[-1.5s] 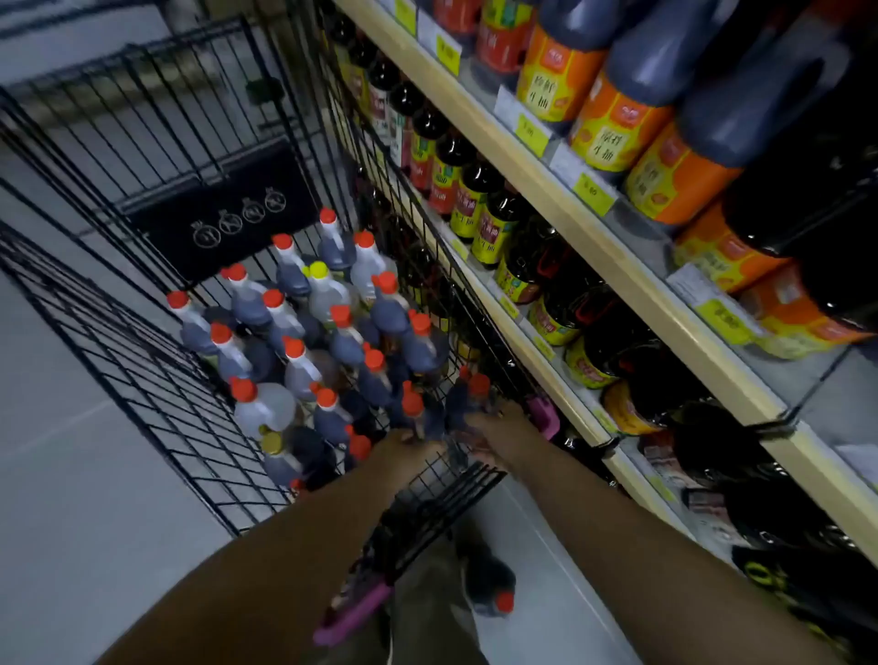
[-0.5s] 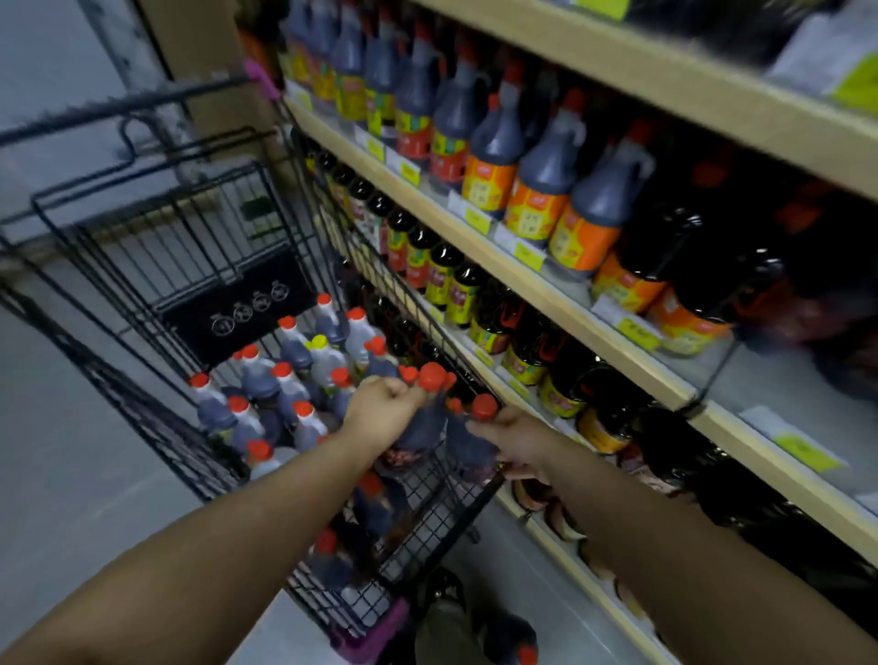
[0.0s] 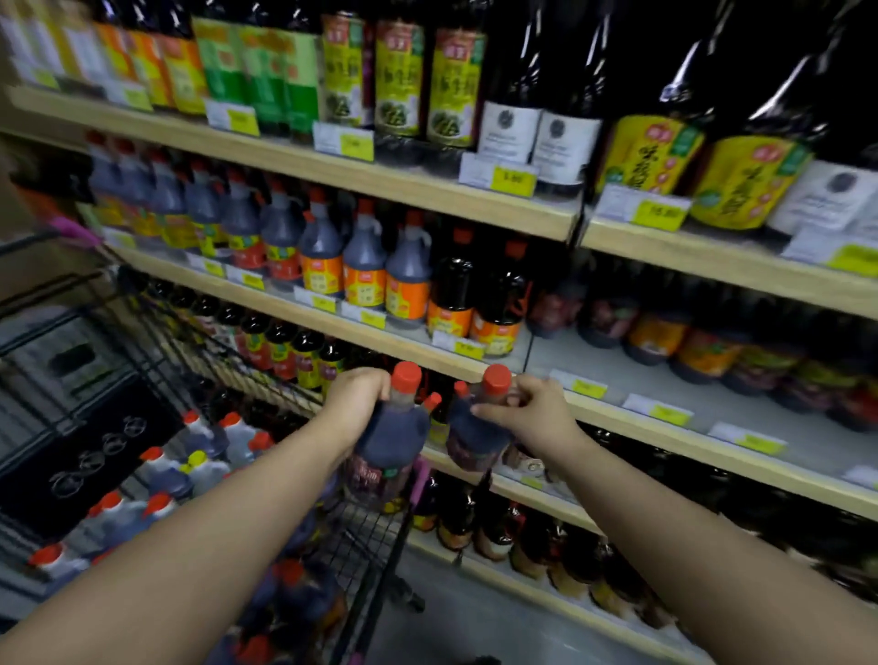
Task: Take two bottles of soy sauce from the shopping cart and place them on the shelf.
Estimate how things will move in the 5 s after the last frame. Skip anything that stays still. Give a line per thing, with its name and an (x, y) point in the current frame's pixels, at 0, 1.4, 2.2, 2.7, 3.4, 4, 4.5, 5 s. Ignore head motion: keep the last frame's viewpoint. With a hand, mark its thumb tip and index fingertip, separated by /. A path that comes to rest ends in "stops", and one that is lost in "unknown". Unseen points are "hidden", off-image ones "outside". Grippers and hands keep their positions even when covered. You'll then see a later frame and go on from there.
maroon-label soy sauce jug: (480, 428) (569, 311) (605, 299) (605, 299) (605, 299) (581, 305) (573, 306) (561, 312)
maroon-label soy sauce jug: (388, 441) (526, 372) (570, 373) (595, 381) (611, 329) stops
left hand: (386, 394)/(381, 401) (520, 335)/(514, 334) (588, 320)/(605, 329) (637, 331)/(653, 332) (541, 389)/(525, 386) (552, 350)/(526, 325) (567, 340)/(527, 319) (539, 367)/(503, 332)
right hand: (471, 408)/(503, 412) (580, 291)/(575, 289) (548, 414)/(571, 382) (568, 415)/(616, 384) (596, 363)/(627, 334) (587, 356)/(632, 337) (595, 354)/(636, 337) (576, 364)/(631, 341)

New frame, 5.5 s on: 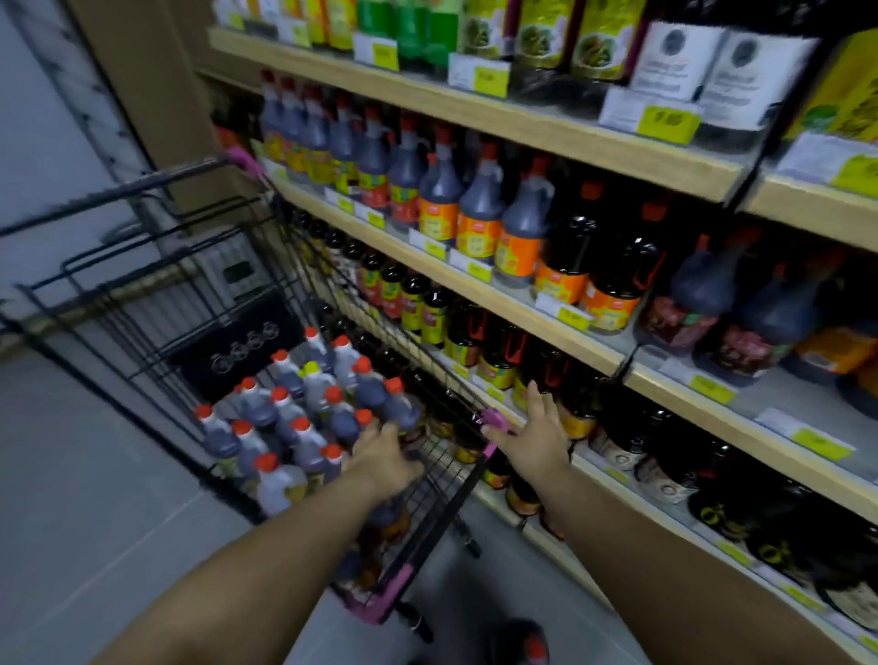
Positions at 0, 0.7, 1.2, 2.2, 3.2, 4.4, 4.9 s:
orange-label soy sauce jug: (387, 518) (387, 518) (383, 509) (556, 478) outside outside outside
orange-label soy sauce jug: hidden (335, 529) (330, 531) (450, 495) (810, 455) (798, 410) (842, 409)
left hand: (428, 464)/(397, 433) (368, 532)/(364, 531) (353, 530)/(360, 526) (466, 413)/(454, 444) (778, 372)/(779, 369) (762, 340)/(769, 341) (811, 340)/(815, 346)
right hand: (481, 420)/(532, 378) (386, 500)/(392, 473) (375, 519)/(380, 513) (548, 462)/(586, 473) outside outside outside

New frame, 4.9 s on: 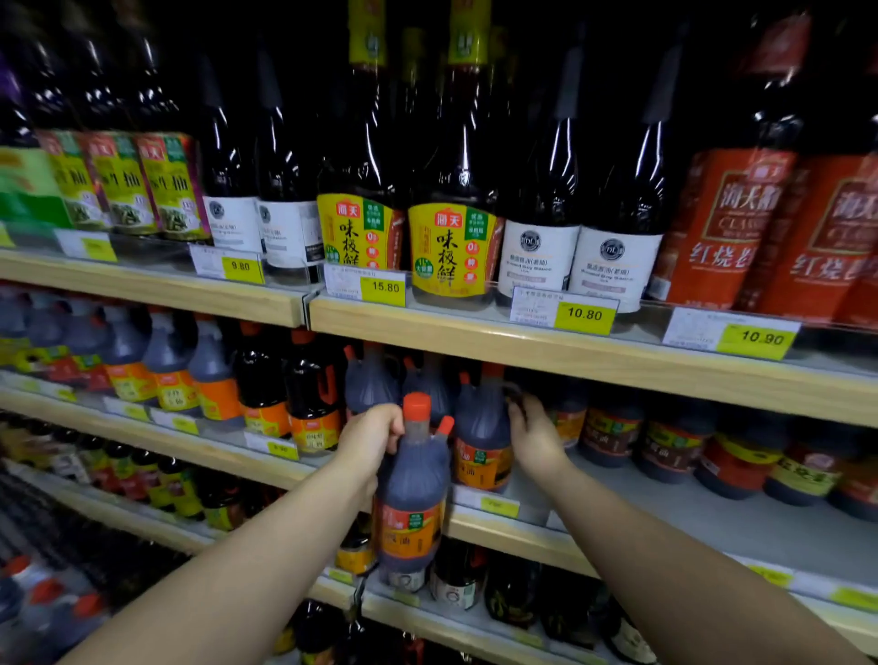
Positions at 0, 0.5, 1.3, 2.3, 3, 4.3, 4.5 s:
orange-label soy sauce jug: (483, 432) (482, 443) (482, 443) (485, 426) (492, 418) (460, 447) (460, 447)
orange-label soy sauce jug: (413, 491) (456, 508) (570, 470) (550, 441) (557, 439) hidden hidden
left hand: (404, 426)/(395, 434) (474, 442)/(487, 448) (491, 510)/(493, 523) (491, 464)/(456, 436) (503, 453)/(460, 435) outside outside
right hand: (512, 406)/(513, 395) (463, 538)/(494, 511) (563, 517)/(610, 455) (522, 484)/(564, 448) (535, 466)/(588, 441) outside outside

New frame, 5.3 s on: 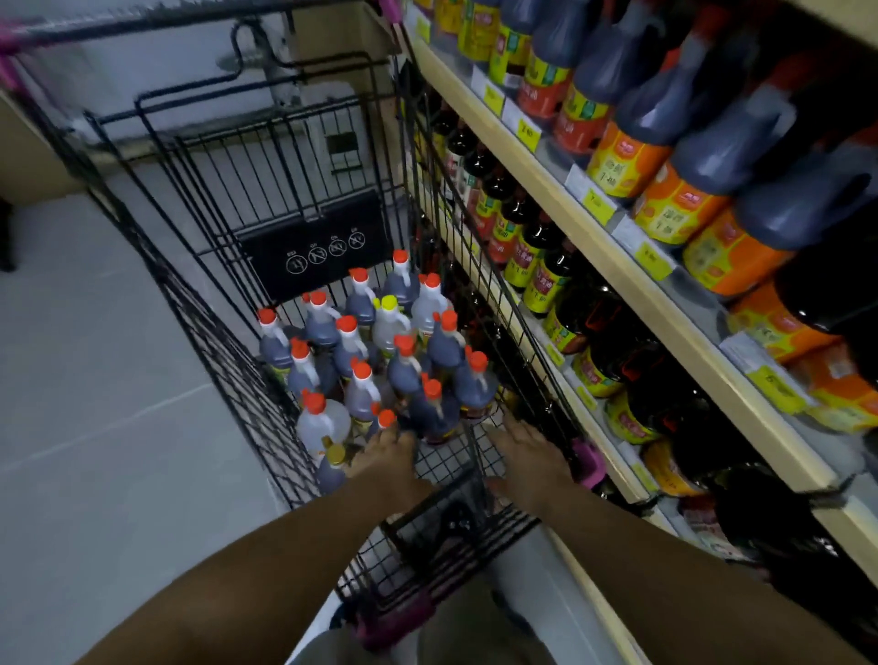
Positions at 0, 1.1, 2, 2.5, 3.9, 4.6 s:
brown-and-yellow-label soy sauce jug: (475, 385) (480, 382) (603, 543) outside hidden hidden
brown-and-yellow-label soy sauce jug: (435, 410) (436, 389) (517, 472) outside outside outside
left hand: (434, 480)/(415, 431) (439, 393)/(445, 398) (555, 391)/(528, 448) outside outside outside
right hand: (484, 475)/(485, 415) (478, 390)/(481, 399) (652, 510)/(640, 546) outside unknown

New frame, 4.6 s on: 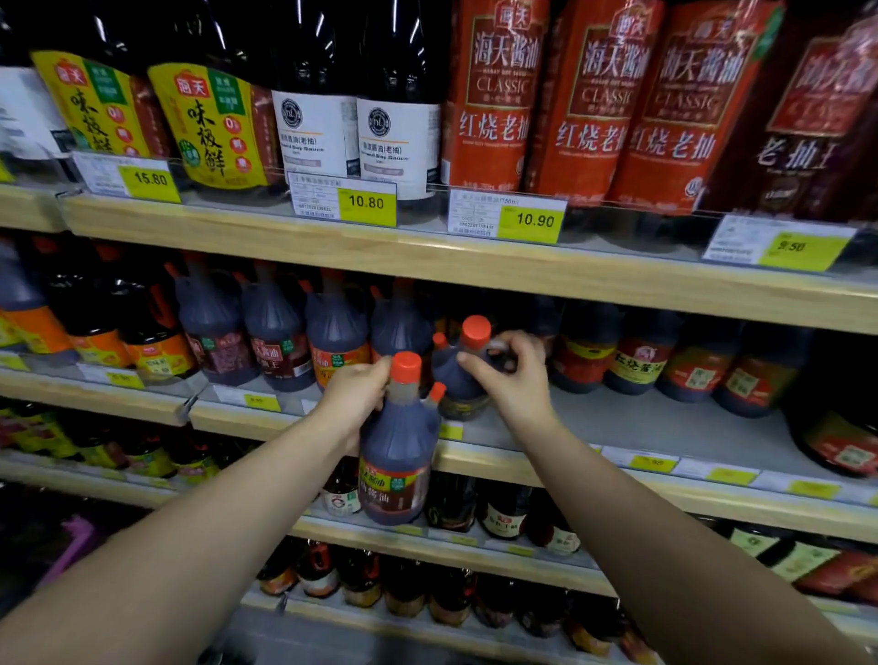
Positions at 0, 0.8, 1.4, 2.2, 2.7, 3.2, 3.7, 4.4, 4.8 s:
brown-and-yellow-label soy sauce jug: (466, 370) (459, 361) (453, 356) (453, 356) (453, 356) (453, 356) (465, 356) (471, 352) (455, 359)
brown-and-yellow-label soy sauce jug: (398, 446) (382, 438) (416, 441) (482, 440) (530, 368) (535, 373) (532, 371) (536, 366) (526, 366)
left hand: (395, 355)/(385, 383) (375, 347)/(368, 373) (420, 341)/(443, 384) (448, 405)/(469, 447) (440, 439)/(432, 419) (446, 430)/(435, 411) (454, 416)/(470, 358) (466, 422)/(479, 353) (333, 509)/(335, 420)
right hand: (459, 357)/(488, 353) (495, 330)/(494, 332) (462, 444)/(467, 447) (449, 495)/(526, 450) (515, 408)/(559, 355) (510, 402)/(554, 362) (508, 418)/(543, 360) (513, 407)/(543, 353) (378, 457)/(417, 381)

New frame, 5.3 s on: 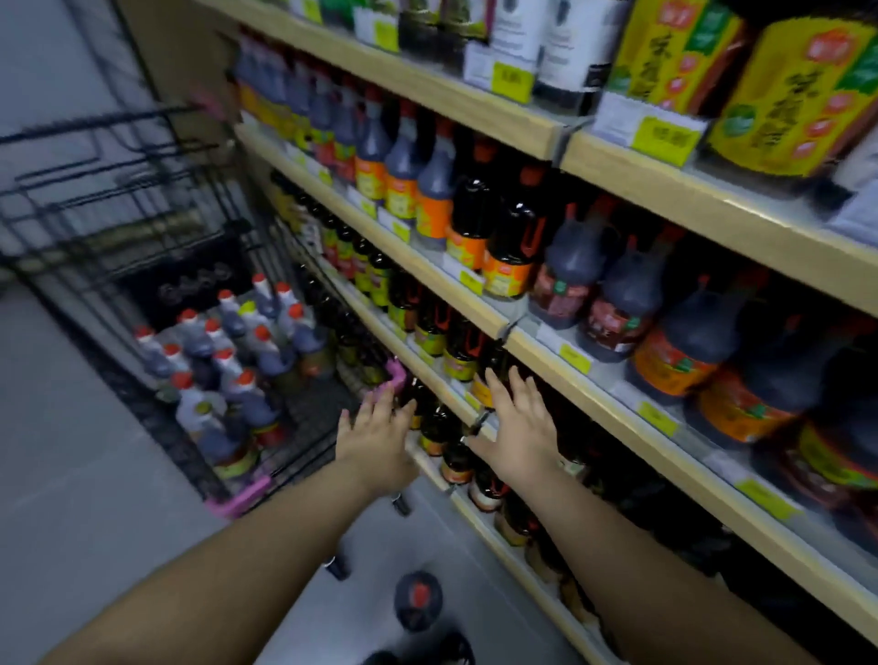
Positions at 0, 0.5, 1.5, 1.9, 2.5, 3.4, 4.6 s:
gold-capped soy sauce jug: (222, 446) (222, 446) (222, 446) (224, 441) (218, 405) (273, 426) outside
red-label soy sauce jug: (261, 411) (261, 411) (261, 411) (261, 411) (272, 394) (330, 510) outside
left hand: (424, 456)/(413, 392) (280, 479)/(257, 422) (235, 411)/(232, 418) (220, 421)/(230, 434) (203, 371)/(215, 391) (282, 368)/(269, 389) outside
right hand: (464, 429)/(492, 365) (313, 450)/(319, 384) (261, 408)/(272, 381) (256, 407)/(276, 400) (259, 374)/(263, 380) (353, 472)/(330, 502) outside

